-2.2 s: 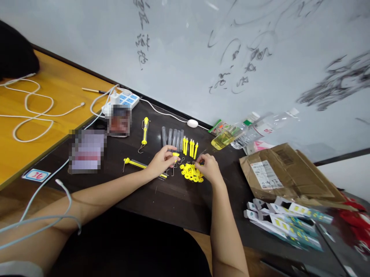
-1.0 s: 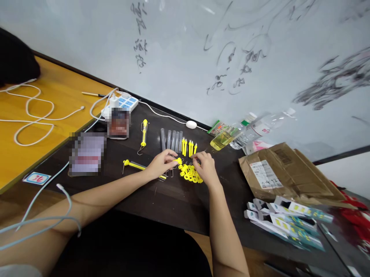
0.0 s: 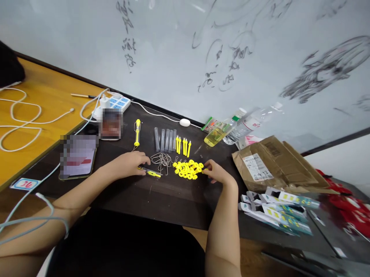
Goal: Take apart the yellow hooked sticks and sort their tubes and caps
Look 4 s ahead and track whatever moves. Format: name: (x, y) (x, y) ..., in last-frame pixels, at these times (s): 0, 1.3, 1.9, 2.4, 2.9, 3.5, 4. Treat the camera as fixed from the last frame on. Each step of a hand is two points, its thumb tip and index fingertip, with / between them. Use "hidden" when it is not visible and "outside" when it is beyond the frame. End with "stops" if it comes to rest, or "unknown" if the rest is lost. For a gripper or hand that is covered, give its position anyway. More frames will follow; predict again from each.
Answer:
yellow hooked stick: (145, 171) (161, 163) (165, 166) (158, 153) (137, 135) (146, 145) (158, 162)
clear plastic tube: (149, 172) (178, 153) (196, 148) (199, 154) (167, 139) (170, 139) (172, 140)
left hand: (145, 173)/(149, 167) (175, 158)/(177, 158) (174, 162)/(173, 165) (164, 148)/(165, 148) (139, 124)/(140, 127) (152, 133)/(154, 135) (169, 158)/(163, 164)
right hand: (203, 172)/(204, 167) (175, 159)/(172, 153) (196, 148)/(191, 147) (205, 148)/(199, 141) (167, 138)/(170, 128) (150, 133)/(151, 132) (169, 165)/(166, 158)

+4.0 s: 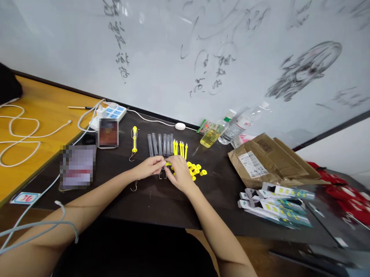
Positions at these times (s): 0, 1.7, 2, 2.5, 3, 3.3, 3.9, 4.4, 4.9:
yellow hooked stick: (156, 166) (154, 165) (150, 163) (152, 166) (155, 167) (156, 167) (157, 162) (161, 160) (162, 165)
left hand: (167, 162)/(162, 168) (166, 168)/(168, 169) (164, 166)/(165, 166) (161, 154)/(165, 157) (161, 156)/(162, 159) (163, 156)/(163, 159) (158, 149)/(158, 151) (154, 149)/(152, 144) (166, 168)/(170, 165)
right hand: (167, 168)/(164, 162) (170, 167)/(173, 173) (183, 159)/(186, 168) (188, 159)/(186, 157) (188, 168)/(187, 168) (185, 164)/(185, 166) (158, 176)/(160, 175) (170, 164)/(168, 167) (174, 163)/(175, 162)

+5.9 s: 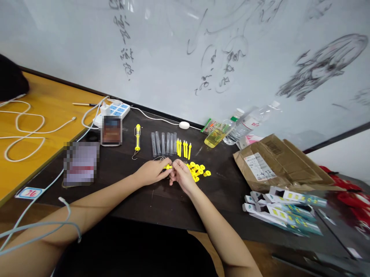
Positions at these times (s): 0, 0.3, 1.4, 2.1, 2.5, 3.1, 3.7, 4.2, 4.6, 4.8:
yellow hooked stick: (166, 167) (167, 170) (169, 171) (169, 173) (170, 170) (168, 172) (168, 165) (170, 170) (172, 176) (173, 178)
left hand: (170, 170)/(170, 167) (171, 174)/(170, 169) (171, 174)/(172, 172) (170, 175)/(169, 173) (169, 173)/(168, 172) (168, 175)/(168, 173) (169, 168)/(168, 169) (174, 171)/(170, 179) (177, 183)/(178, 188) (177, 181)/(178, 186)
right hand: (174, 162)/(175, 168) (172, 165)/(175, 170) (173, 162)/(178, 174) (172, 163)/(178, 175) (175, 161)/(181, 174) (171, 164)/(173, 175) (171, 169)/(171, 169) (173, 169)/(175, 175) (172, 178)/(177, 184) (174, 173)/(179, 180)

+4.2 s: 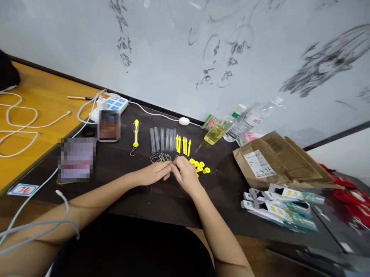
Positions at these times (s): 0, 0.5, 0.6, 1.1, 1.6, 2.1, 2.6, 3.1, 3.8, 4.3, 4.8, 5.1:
yellow hooked stick: (169, 167) (171, 173) (172, 175) (170, 208) (156, 163) (158, 164) (159, 167) (155, 164) (174, 169) (198, 151) (190, 148) (190, 148)
yellow round cap: hidden hidden hidden hidden hidden (179, 163) (178, 167) (194, 163) hidden hidden hidden hidden
left hand: (172, 168)/(169, 176) (176, 180)/(176, 186) (176, 178)/(177, 183) (176, 195)/(171, 202) (160, 151)/(166, 156) (165, 156)/(165, 159) (170, 162)/(166, 166) (163, 154)/(163, 157) (173, 178)/(177, 174) (168, 170)/(175, 166) (138, 142)/(140, 134) (100, 137)/(102, 130)
right hand: (172, 166)/(174, 172) (171, 175)/(176, 181) (173, 170)/(178, 177) (199, 153)/(200, 160) (166, 161)/(169, 165) (170, 160)/(169, 153) (167, 166)/(166, 161) (192, 163)/(190, 165) (174, 164)/(176, 172) (198, 150)/(200, 154) (197, 151)/(196, 153) (192, 147)/(190, 151)

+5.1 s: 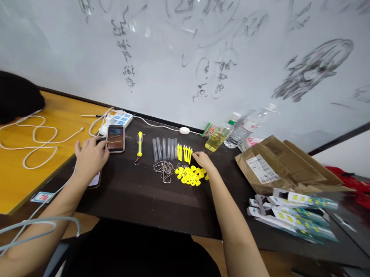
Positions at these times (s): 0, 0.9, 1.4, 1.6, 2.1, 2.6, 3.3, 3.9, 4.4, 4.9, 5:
yellow hooked stick: (140, 144) (140, 144) (140, 144) (140, 144) (139, 140) (140, 137) (172, 152) (169, 162) (162, 166) (160, 169) (160, 169)
left hand: (109, 149)/(110, 143) (105, 153)/(108, 146) (113, 152)/(117, 144) (144, 153)/(147, 147) (144, 153)/(142, 144) (140, 148)/(138, 142) (161, 168)/(167, 157) (161, 171)/(168, 164) (166, 172)/(167, 161) (164, 174)/(168, 167) (164, 175)/(167, 169)
right hand: (193, 154)/(192, 159) (191, 164)/(188, 160) (184, 165)/(180, 161) (164, 170)/(160, 166) (160, 175)/(156, 173) (161, 175)/(157, 173) (189, 161)/(186, 157) (190, 158)/(185, 160) (174, 164)/(175, 163) (172, 166)/(175, 174) (171, 167)/(176, 176)

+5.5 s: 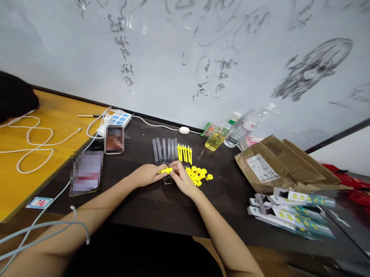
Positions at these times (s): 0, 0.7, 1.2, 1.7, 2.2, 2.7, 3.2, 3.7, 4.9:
yellow hooked stick: (162, 172) (162, 174) (162, 172) (162, 173) (161, 171) (160, 171) (160, 170) (160, 171) (153, 178)
left hand: (167, 175)/(165, 173) (167, 177)/(167, 172) (167, 176)/(167, 171) (167, 175)/(167, 170) (166, 174)/(165, 171) (166, 174)/(165, 171) (166, 173)/(164, 169) (166, 175)/(165, 171) (166, 167)/(167, 164)
right hand: (170, 171)/(170, 170) (172, 170)/(170, 165) (171, 170)/(170, 164) (171, 171)/(169, 165) (171, 170)/(170, 166) (172, 169)/(171, 166) (202, 177)/(203, 177) (205, 184)/(209, 186) (167, 171)/(167, 176)

